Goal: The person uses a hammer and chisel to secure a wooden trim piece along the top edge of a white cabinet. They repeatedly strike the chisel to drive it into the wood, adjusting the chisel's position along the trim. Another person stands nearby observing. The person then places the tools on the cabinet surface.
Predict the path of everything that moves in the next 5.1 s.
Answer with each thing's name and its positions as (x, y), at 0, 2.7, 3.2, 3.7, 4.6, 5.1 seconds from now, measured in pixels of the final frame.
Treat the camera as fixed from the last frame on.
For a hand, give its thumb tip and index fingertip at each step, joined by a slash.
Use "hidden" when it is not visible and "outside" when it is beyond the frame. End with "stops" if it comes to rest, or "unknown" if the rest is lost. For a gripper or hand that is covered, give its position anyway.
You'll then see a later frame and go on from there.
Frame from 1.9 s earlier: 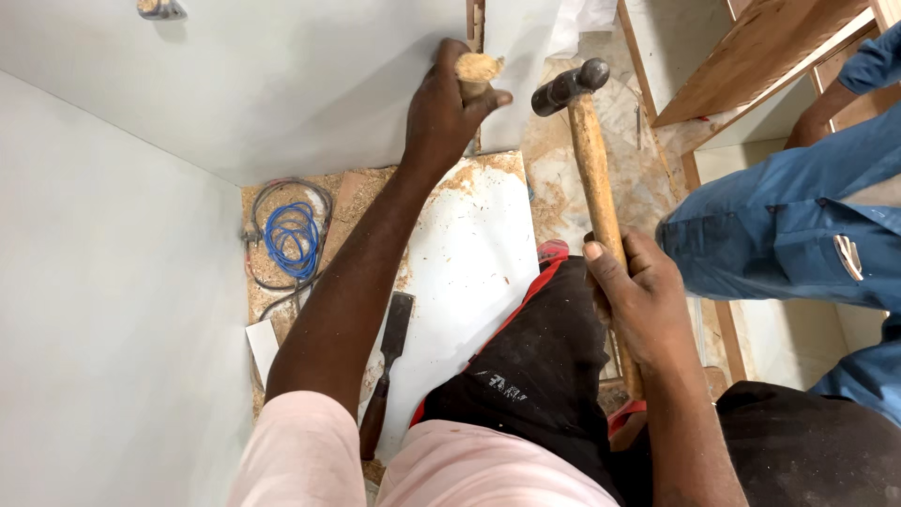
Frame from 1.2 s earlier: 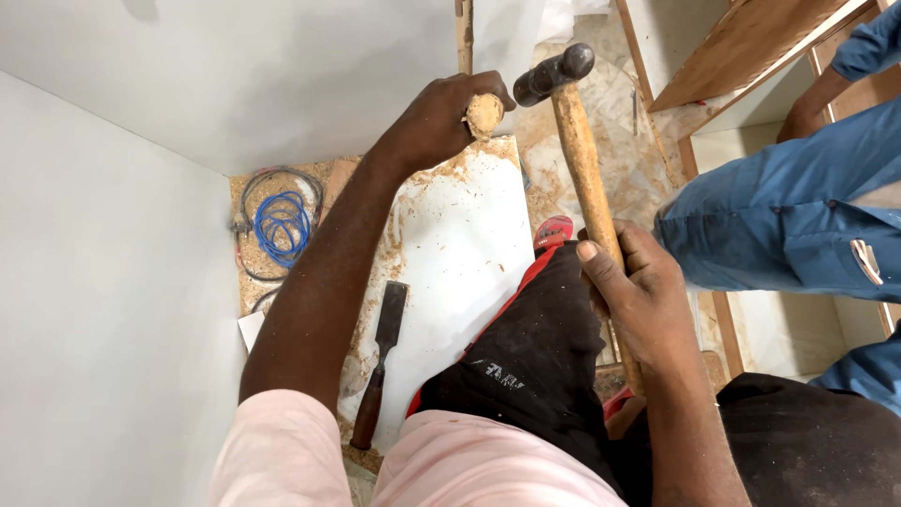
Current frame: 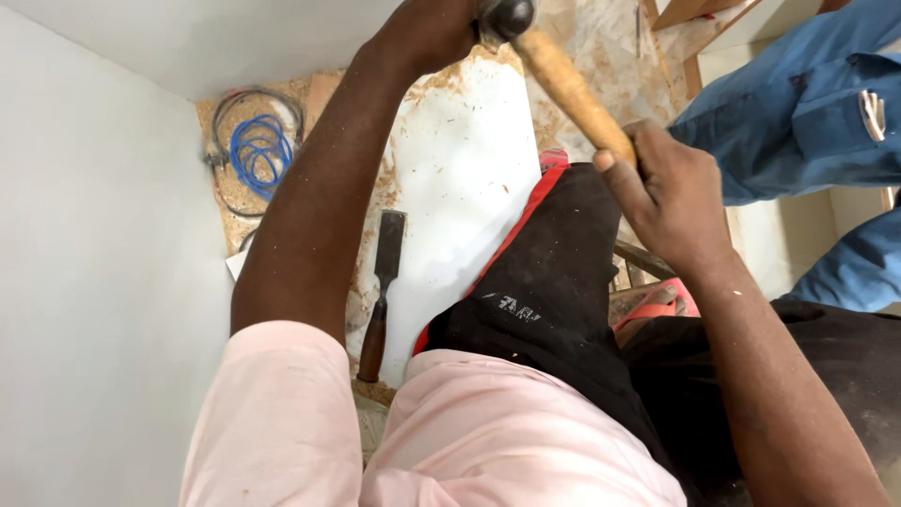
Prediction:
ball-peen hammer with wooden handle: (573, 93) (556, 96) (572, 147) (589, 187) (568, 133) (595, 165)
chisel with pale frayed wooden handle: (483, 31) hidden (475, 74) (465, 63) (460, 65) (465, 59)
right hand: (600, 155)/(624, 155) (580, 142)/(605, 141) (583, 186)/(602, 173) (601, 203)/(616, 189) (565, 167)/(591, 183) (564, 167)/(587, 173)

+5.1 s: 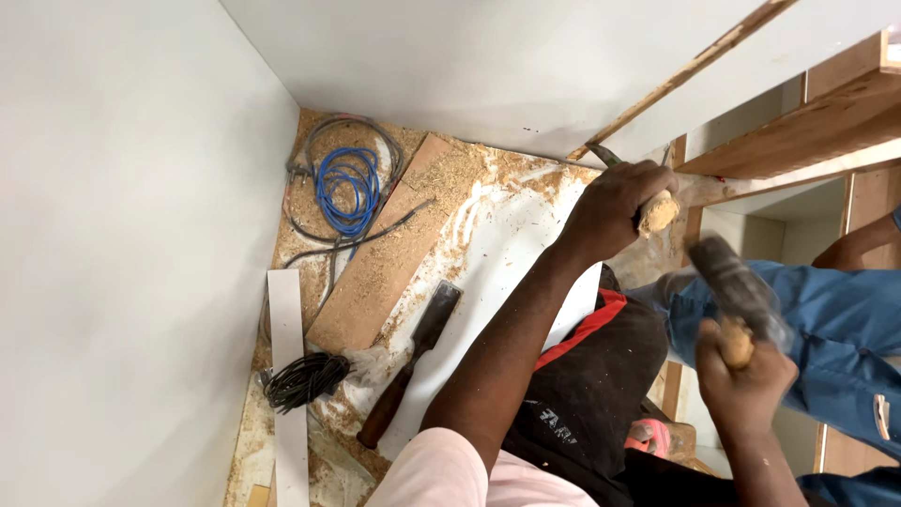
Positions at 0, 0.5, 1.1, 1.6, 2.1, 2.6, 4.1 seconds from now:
ball-peen hammer with wooden handle: (736, 331) (740, 290) (753, 272) (757, 233) (742, 225) (716, 229) (737, 225)
chisel with pale frayed wooden handle: (633, 186) (638, 183) (646, 164) (630, 131) (635, 132) (631, 137) hidden
left hand: (660, 211)/(666, 193) (665, 200)/(676, 183) (665, 169)/(684, 153) (642, 150)/(651, 129) (643, 140)/(659, 121) (633, 138)/(649, 121) unknown
right hand: (703, 322)/(719, 331) (702, 315)/(711, 327) (713, 308)/(721, 311) (735, 295)/(747, 296) (731, 295)/(753, 303) (722, 289)/(744, 288) (747, 277)/(766, 277)

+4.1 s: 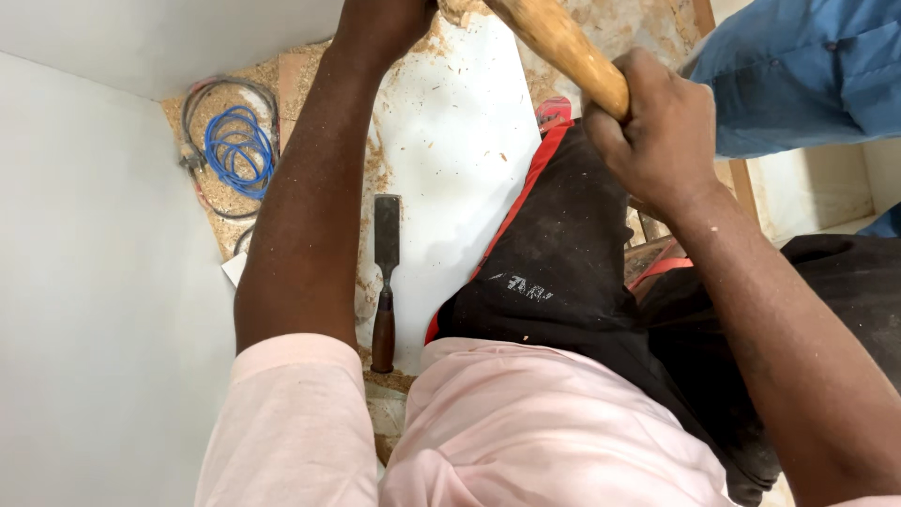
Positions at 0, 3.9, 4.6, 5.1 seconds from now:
ball-peen hammer with wooden handle: (563, 45) (594, 68) (611, 59) (535, 36)
right hand: (597, 103)/(618, 94) (630, 101)/(638, 86) (618, 87)/(621, 73) (561, 96)/(587, 108)

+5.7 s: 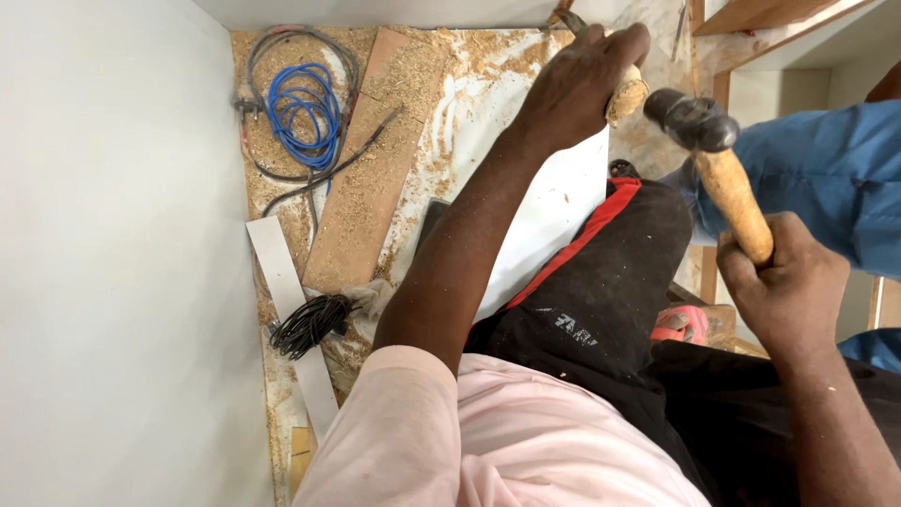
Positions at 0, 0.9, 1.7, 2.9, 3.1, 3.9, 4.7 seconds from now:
ball-peen hammer with wooden handle: (731, 190) (754, 226) (702, 170) (692, 145) (737, 152) (738, 154) (726, 200)
chisel with pale frayed wooden handle: (605, 63) (601, 63) (594, 66) (590, 55) (595, 41) (574, 59) (582, 87)
left hand: (625, 80)/(628, 59) (628, 84)/(633, 60) (630, 78)/(633, 49) (628, 60)/(630, 41) (630, 50)/(632, 28) (593, 63)/(608, 43) (596, 100)/(613, 82)
right hand: (727, 235)/(752, 250) (732, 231)/(760, 240) (710, 216)/(730, 234) (687, 203)/(706, 224) (687, 195)/(703, 211) (703, 223)/(721, 236) (693, 255)/(708, 268)

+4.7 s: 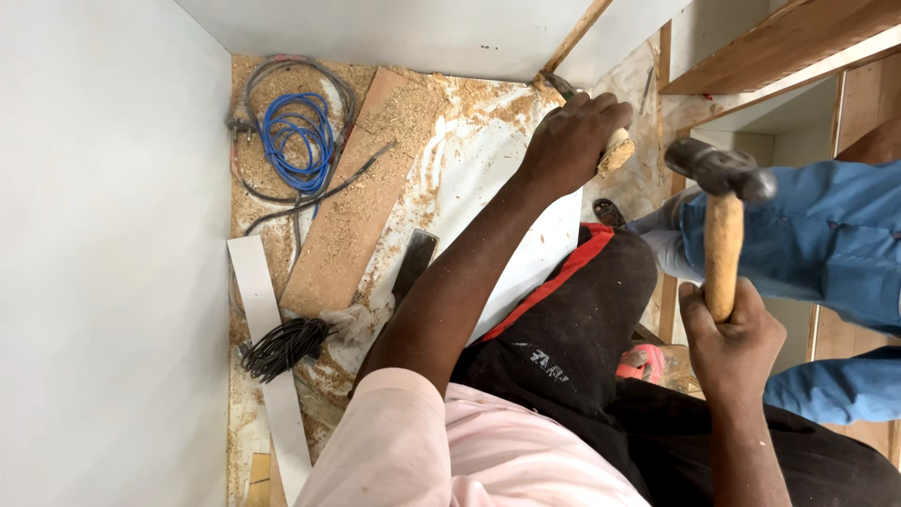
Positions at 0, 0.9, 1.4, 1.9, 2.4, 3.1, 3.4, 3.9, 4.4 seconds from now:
ball-peen hammer with wooden handle: (724, 237) (726, 255) (686, 218) (716, 240) (730, 175) (678, 257) (670, 262) (668, 273) (679, 254)
chisel with pale frayed wooden handle: (591, 121) (601, 120) (599, 122) (605, 110) (553, 66) (574, 137) (579, 138) (582, 135) (587, 128)
left hand: (604, 134)/(621, 119) (616, 132)/(637, 117) (610, 140)/(636, 123) (617, 116)/(626, 107) (575, 70)/(574, 55) (583, 157)/(596, 150) (586, 157)/(602, 153) (594, 151)/(611, 144) (598, 144)/(618, 129)
right hand: (691, 287)/(704, 300) (677, 272)/(689, 283) (675, 264)/(686, 275) (674, 251)/(687, 254) (684, 236)/(693, 244) (664, 294)/(680, 299) (663, 299)/(676, 300) (660, 298)/(675, 288) (668, 274)/(687, 282)

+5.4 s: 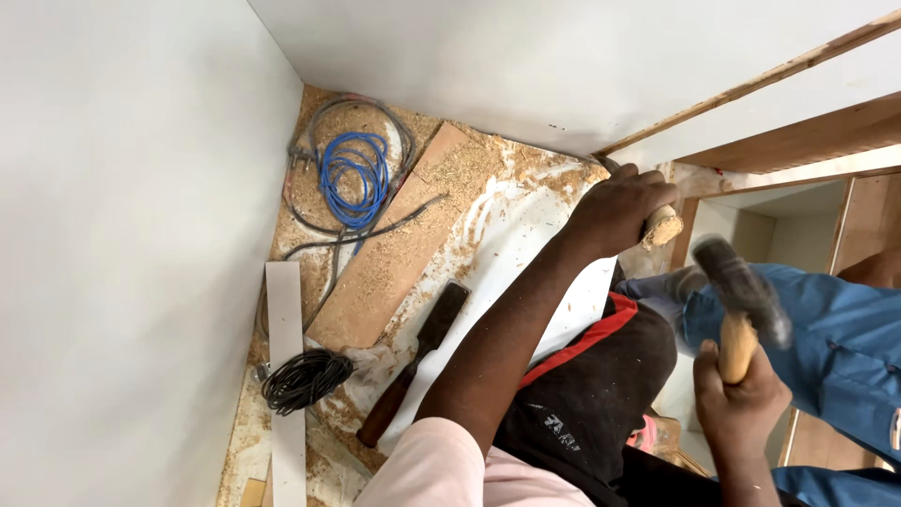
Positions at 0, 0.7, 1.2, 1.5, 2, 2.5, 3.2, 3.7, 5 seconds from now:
ball-peen hammer with wooden handle: (738, 335) (696, 299) (790, 344) (766, 348) (734, 350) (683, 329) (680, 338) (703, 306) (733, 252)
chisel with pale frayed wooden handle: (639, 200) (639, 192) (610, 236) (622, 226) (626, 220) (631, 211) (635, 219) (641, 212) (626, 149)
left hand: (658, 219)/(671, 202) (655, 213)/(669, 191) (624, 253)/(629, 254) (635, 248)/(640, 248) (636, 237)/(645, 238) (643, 240)/(648, 233) (642, 239)/(648, 235) (652, 220)/(660, 219) (640, 154)/(643, 142)
right hand: (700, 339)/(713, 343) (685, 336)/(695, 340) (733, 373)/(738, 381) (723, 384)/(729, 391) (707, 385)/(718, 394) (697, 367)/(711, 360) (702, 367)/(716, 360) (711, 342)/(728, 350) (721, 297)/(737, 313)

